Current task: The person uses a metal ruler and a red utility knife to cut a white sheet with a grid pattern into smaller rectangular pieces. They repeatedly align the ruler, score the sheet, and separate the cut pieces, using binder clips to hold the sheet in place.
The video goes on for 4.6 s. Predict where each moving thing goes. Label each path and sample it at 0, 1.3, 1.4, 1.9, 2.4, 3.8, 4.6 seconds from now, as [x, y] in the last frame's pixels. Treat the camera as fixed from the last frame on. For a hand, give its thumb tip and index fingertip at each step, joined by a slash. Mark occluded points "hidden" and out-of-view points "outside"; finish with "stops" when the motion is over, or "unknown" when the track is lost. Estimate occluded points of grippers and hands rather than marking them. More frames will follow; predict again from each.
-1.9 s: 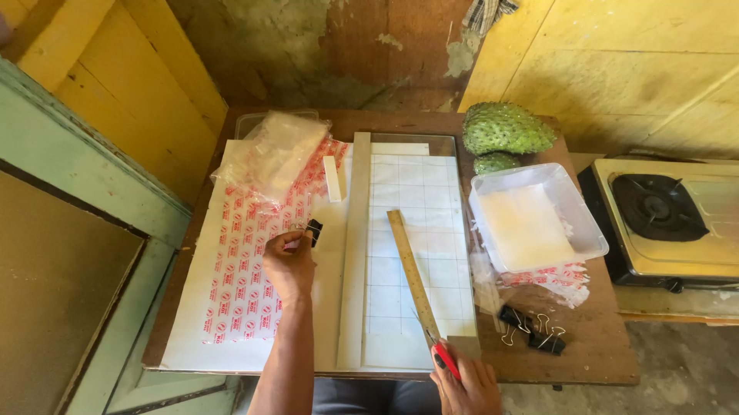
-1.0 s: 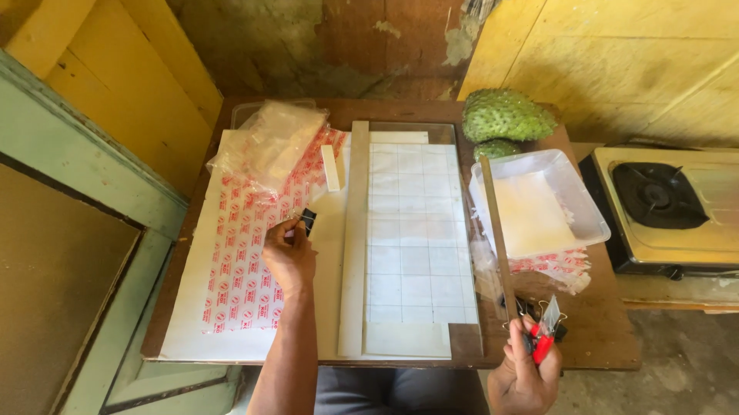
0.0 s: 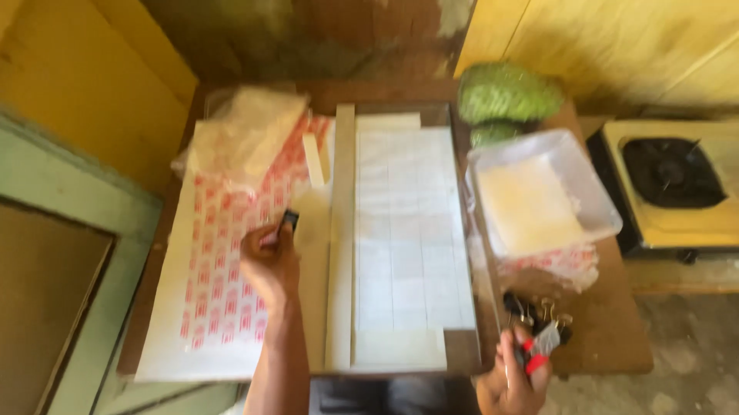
metal ruler: [491, 271] [420, 261] [420, 262] [418, 279] [418, 273] stops
red utility knife: [538, 352] [421, 337] [419, 336] [418, 334] [419, 329] [418, 335] [422, 337]
left hand: [286, 226]/[280, 230] [394, 249]/[403, 232] [394, 247]/[403, 230] [394, 251]/[402, 233] [394, 252]/[402, 234] [389, 247]/[397, 244] [411, 262]/[404, 240]
right hand: [501, 341]/[509, 343] [423, 350]/[421, 341] [417, 354]/[419, 347] [393, 379]/[416, 339] [402, 370]/[419, 337] stops

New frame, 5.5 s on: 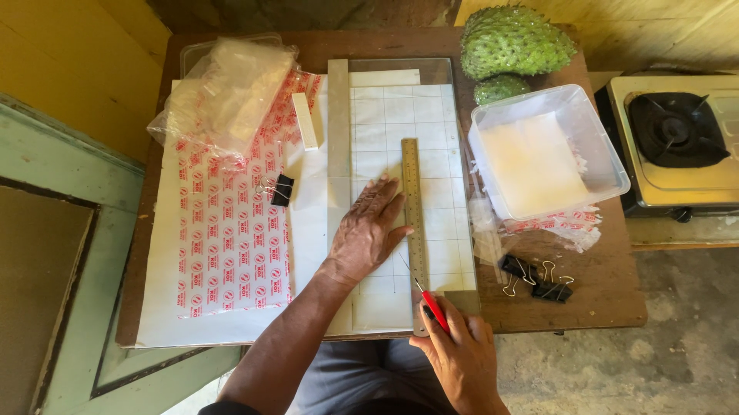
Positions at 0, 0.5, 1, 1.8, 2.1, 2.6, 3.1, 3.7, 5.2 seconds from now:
red utility knife: [427, 299] [428, 299] [459, 238] [439, 181] [440, 181] [446, 248] [442, 291] [432, 293] [435, 293]
left hand: [414, 228]/[403, 197] [307, 186]/[286, 161] [292, 186]/[259, 171] [269, 181]/[268, 182] [268, 180]/[263, 181] [319, 188]/[316, 180] [387, 209]/[404, 195] stops
right hand: [407, 334]/[421, 302] [407, 333]/[422, 302] [449, 281]/[446, 248] [451, 219]/[436, 203] [451, 218]/[436, 201] [445, 292]/[438, 261] [404, 334]/[428, 297] stops

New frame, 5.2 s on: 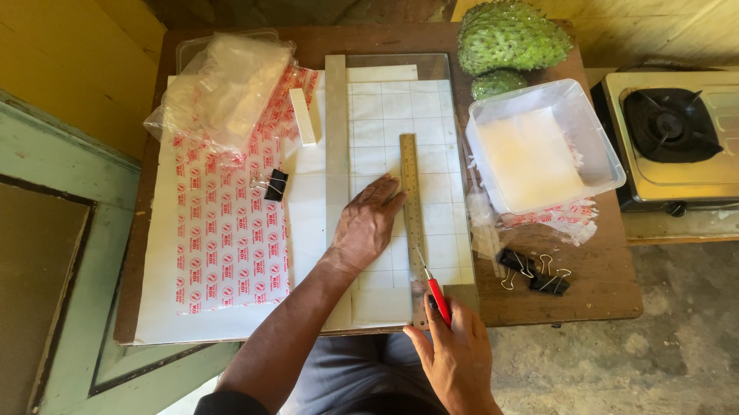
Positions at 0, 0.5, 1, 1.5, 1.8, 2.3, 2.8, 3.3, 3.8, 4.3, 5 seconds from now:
red utility knife: [434, 287] [435, 288] [436, 286] [451, 236] [436, 202] [428, 199] [425, 202] [427, 223] [438, 230] [424, 195] [438, 245]
left hand: [384, 210]/[405, 194] [385, 209]/[404, 195] [414, 218]/[401, 199] stops
right hand: [405, 327]/[427, 293] [404, 329]/[427, 293] [404, 329]/[428, 294] [449, 297]/[436, 267] [438, 258]/[435, 204] [432, 253]/[432, 199] [431, 258]/[429, 207] [430, 280]/[434, 226] [440, 288]/[444, 228] [431, 247]/[428, 196] [446, 300]/[437, 250]

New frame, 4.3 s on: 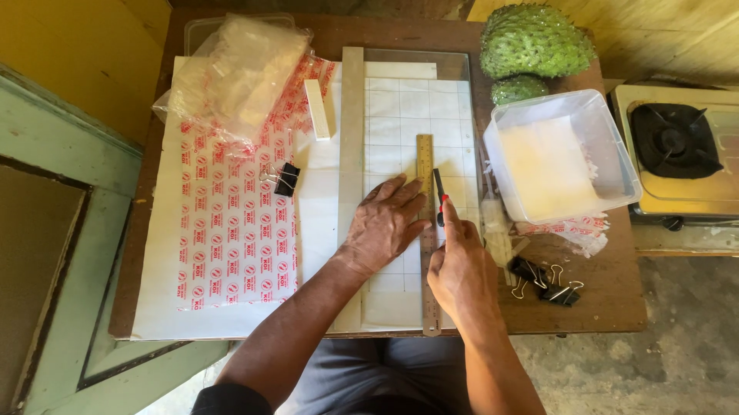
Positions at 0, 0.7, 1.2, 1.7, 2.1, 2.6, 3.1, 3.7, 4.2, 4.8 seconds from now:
metal ruler: [428, 233] [427, 234] [428, 234] [428, 235] [429, 235] [426, 237] [429, 237] [460, 228] [431, 226] [472, 209]
red utility knife: [443, 199] [455, 251] [457, 144] [452, 158] [569, 123] [541, 210] [444, 298] [526, 290] [471, 300] [556, 268]
clear plastic strip: [354, 188] [354, 189] [352, 188] [352, 189] [352, 188] [351, 190] [345, 187] [338, 185] [339, 185] hidden
left hand: [431, 223]/[424, 199] [430, 224]/[424, 199] [431, 224]/[426, 199] [430, 224]/[426, 200] [429, 224]/[424, 200] [423, 219]/[418, 184] [355, 174]/[349, 160] [373, 198]/[371, 192] [381, 207]/[386, 200] [310, 171]/[281, 145]
right hand: [447, 253]/[448, 201] [462, 308]/[454, 257] [447, 205]/[448, 179] [447, 207]/[451, 206] [525, 176]/[537, 166] [504, 251]/[509, 235] [426, 338]/[434, 305] [486, 314]/[497, 298] [439, 315]/[451, 299] [512, 292]/[517, 273]

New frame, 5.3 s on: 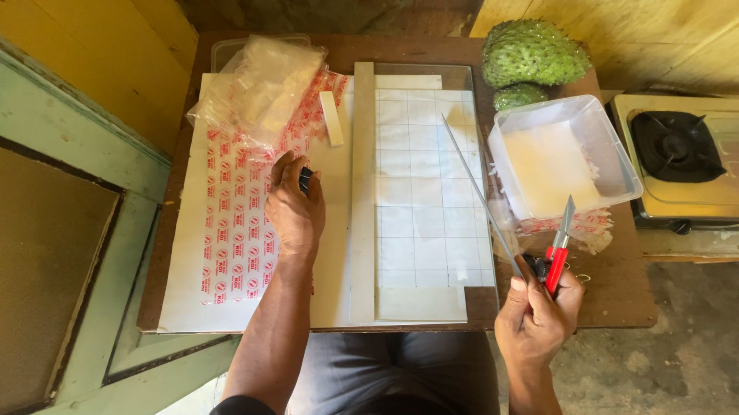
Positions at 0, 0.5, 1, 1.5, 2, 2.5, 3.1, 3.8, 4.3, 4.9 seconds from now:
metal ruler: [480, 201] [478, 199] [474, 199] [438, 212] [408, 223] stops
red utility knife: [559, 252] [549, 251] [544, 252] [470, 281] [425, 287] stops
left hand: [314, 176]/[303, 160] [355, 185]/[352, 184] [380, 205]/[379, 202] [398, 216]/[398, 205] [388, 208]/[398, 201] [390, 211]/[399, 202] [397, 213]/[396, 211] stops
right hand: [519, 278]/[522, 262] [513, 278]/[517, 261] [509, 277]/[512, 261] [439, 300]/[455, 281] [412, 316]/[417, 290] [410, 318]/[415, 292] [404, 326]/[415, 294] stops

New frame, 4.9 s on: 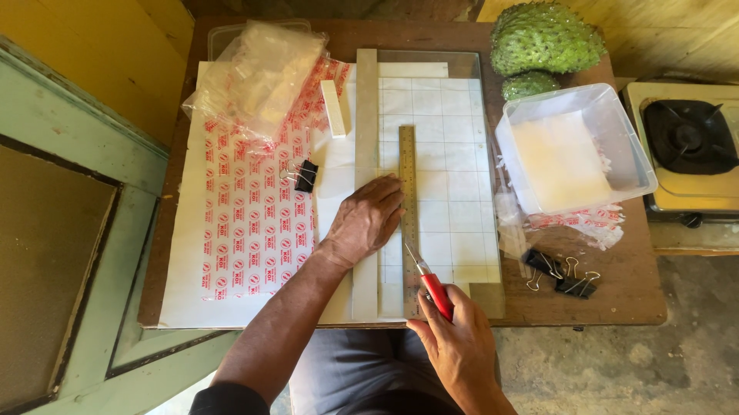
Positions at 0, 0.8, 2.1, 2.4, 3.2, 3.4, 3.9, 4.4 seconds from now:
red utility knife: [431, 284] [431, 283] [429, 196] [424, 195] [427, 237] [436, 214] [445, 142] [438, 161]
left hand: [402, 208]/[400, 206] [402, 207]/[401, 205] [412, 218]/[408, 196] [412, 219]/[408, 196] [412, 222]/[402, 200] [413, 222]/[403, 198] [414, 217]/[409, 194] [414, 217]/[410, 194]
right hand: [408, 321]/[422, 292] [409, 320]/[422, 292] [435, 245]/[437, 196] [429, 243]/[430, 196] [434, 291]/[436, 236] [443, 267]/[443, 214] [431, 198]/[433, 174] [434, 214]/[439, 208]

